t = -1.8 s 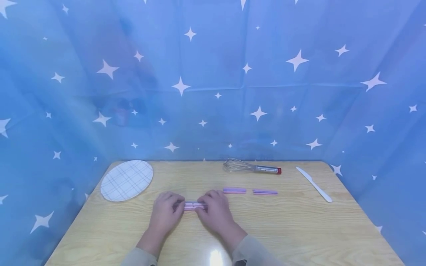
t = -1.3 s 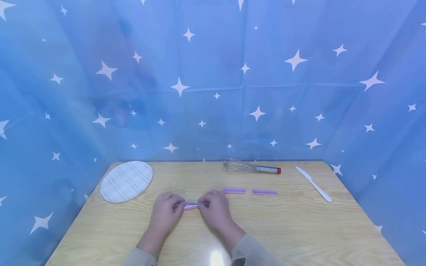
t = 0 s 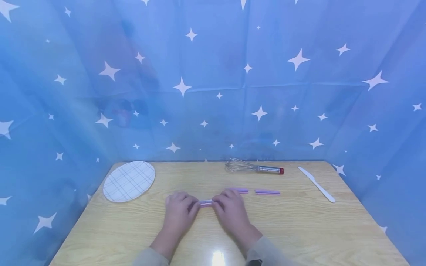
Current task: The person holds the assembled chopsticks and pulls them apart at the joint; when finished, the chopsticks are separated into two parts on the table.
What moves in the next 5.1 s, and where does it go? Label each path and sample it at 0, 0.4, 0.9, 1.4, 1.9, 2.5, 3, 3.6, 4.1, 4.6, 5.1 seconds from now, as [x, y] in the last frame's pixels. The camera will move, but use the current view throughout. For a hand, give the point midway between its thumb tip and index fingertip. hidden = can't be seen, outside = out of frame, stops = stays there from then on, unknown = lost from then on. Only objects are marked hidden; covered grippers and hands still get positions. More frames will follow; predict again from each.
gray chopstick half: [198, 203] [208, 201] [220, 200] [227, 200] [237, 200] [239, 196] stops
gray chopstick half: [219, 201] [229, 199] [241, 199] [250, 199] [260, 200] [264, 197] [268, 197] stops
left hand: [204, 203] [216, 202] [227, 201] [235, 201] [245, 200] [248, 197] [246, 197] [244, 195] stops
right hand: [216, 202] [229, 201] [241, 201] [254, 201] [264, 201] [268, 199] [270, 199] [271, 197] [270, 196] [270, 195] [261, 195]

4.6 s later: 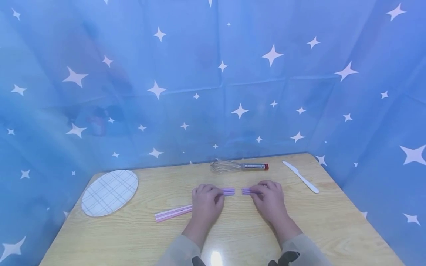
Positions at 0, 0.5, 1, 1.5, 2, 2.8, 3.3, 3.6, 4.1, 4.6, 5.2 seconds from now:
white chopstick half: [167, 212] [167, 212] [167, 212] [167, 212] [167, 212] [170, 211] [170, 210] [171, 206] [169, 204] [171, 204] [180, 206]
white chopstick half: hidden hidden hidden [192, 205] [192, 205] [194, 207] [194, 208] [195, 204] [194, 201] [195, 202] [201, 203]
left hand: [229, 194] [226, 194] [221, 199] [198, 206] [182, 206] [184, 209] [185, 211] [183, 206] [180, 204] [181, 205] [187, 206]
right hand: [256, 193] [247, 193] [229, 197] [212, 199] [195, 203] [195, 208] [195, 210] [197, 206] [200, 202] [199, 203] [206, 203]

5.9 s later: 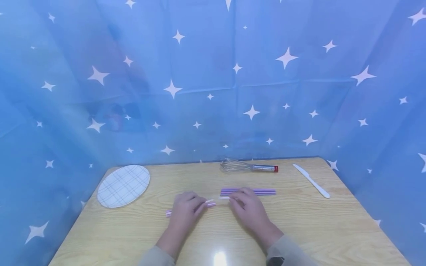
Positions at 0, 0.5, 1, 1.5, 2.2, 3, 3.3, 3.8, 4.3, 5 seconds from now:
white chopstick half: [204, 203] [218, 203] [228, 200] [233, 197] stops
white chopstick half: [230, 198] [248, 196] [261, 197] stops
left hand: [213, 203] [228, 203] [238, 201] [243, 198] [243, 197] [242, 194] [242, 195] [234, 197] [214, 201] [191, 200]
right hand: [234, 199] [254, 198] [265, 198] [270, 197] [269, 197] [267, 196] [262, 196] [248, 198] [229, 201] [207, 204]

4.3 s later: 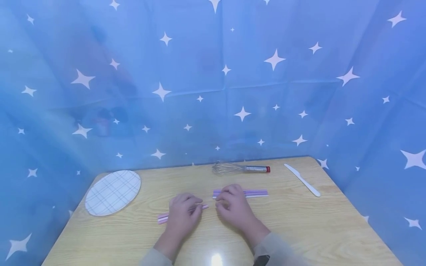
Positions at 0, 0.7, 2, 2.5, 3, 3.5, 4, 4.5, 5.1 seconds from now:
pink chopstick half: [169, 215] [169, 215] [176, 214] [176, 214] [176, 213] [175, 209] [177, 207] [184, 206] [203, 202]
pink chopstick half: [197, 208] [197, 208] [199, 211] [199, 212] [200, 210] [198, 206] [201, 204] [207, 203] [225, 199]
left hand: [207, 203] [183, 203] [187, 214] [187, 215] [187, 212] [185, 209] [186, 207] [192, 205] [211, 202]
right hand: [222, 203] [200, 208] [202, 213] [201, 215] [202, 212] [202, 207] [202, 206] [208, 204] [225, 201]

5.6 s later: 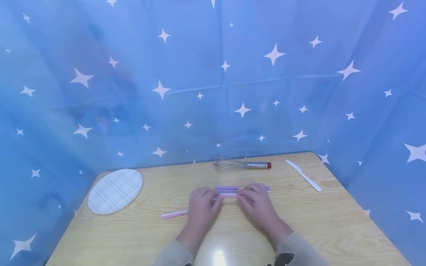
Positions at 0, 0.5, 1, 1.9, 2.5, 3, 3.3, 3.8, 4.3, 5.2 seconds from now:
pink chopstick half: [219, 197] [228, 195] [230, 194] [227, 197] stops
pink chopstick half: [241, 196] [251, 194] [253, 193] [263, 194] [258, 195] stops
left hand: [226, 197] [237, 195] [240, 194] [237, 194] [235, 195] [236, 194] [237, 194] [235, 194] [226, 199] [187, 211]
right hand: [242, 197] [253, 195] [256, 195] [264, 192] [263, 195] [263, 195] [262, 194] [256, 195] [240, 198] [204, 207]

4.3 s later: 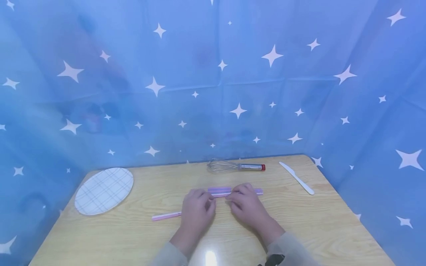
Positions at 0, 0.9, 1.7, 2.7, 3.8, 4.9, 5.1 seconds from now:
white chopstick: [176, 214] [176, 214] [178, 214] [179, 211] [185, 211] [213, 205] [219, 203]
left hand: [219, 200] [179, 213] [179, 215] [178, 213] [182, 213] [210, 206] [214, 204]
right hand: [233, 200] [196, 209] [196, 212] [198, 211] [204, 211] [233, 206] [238, 205]

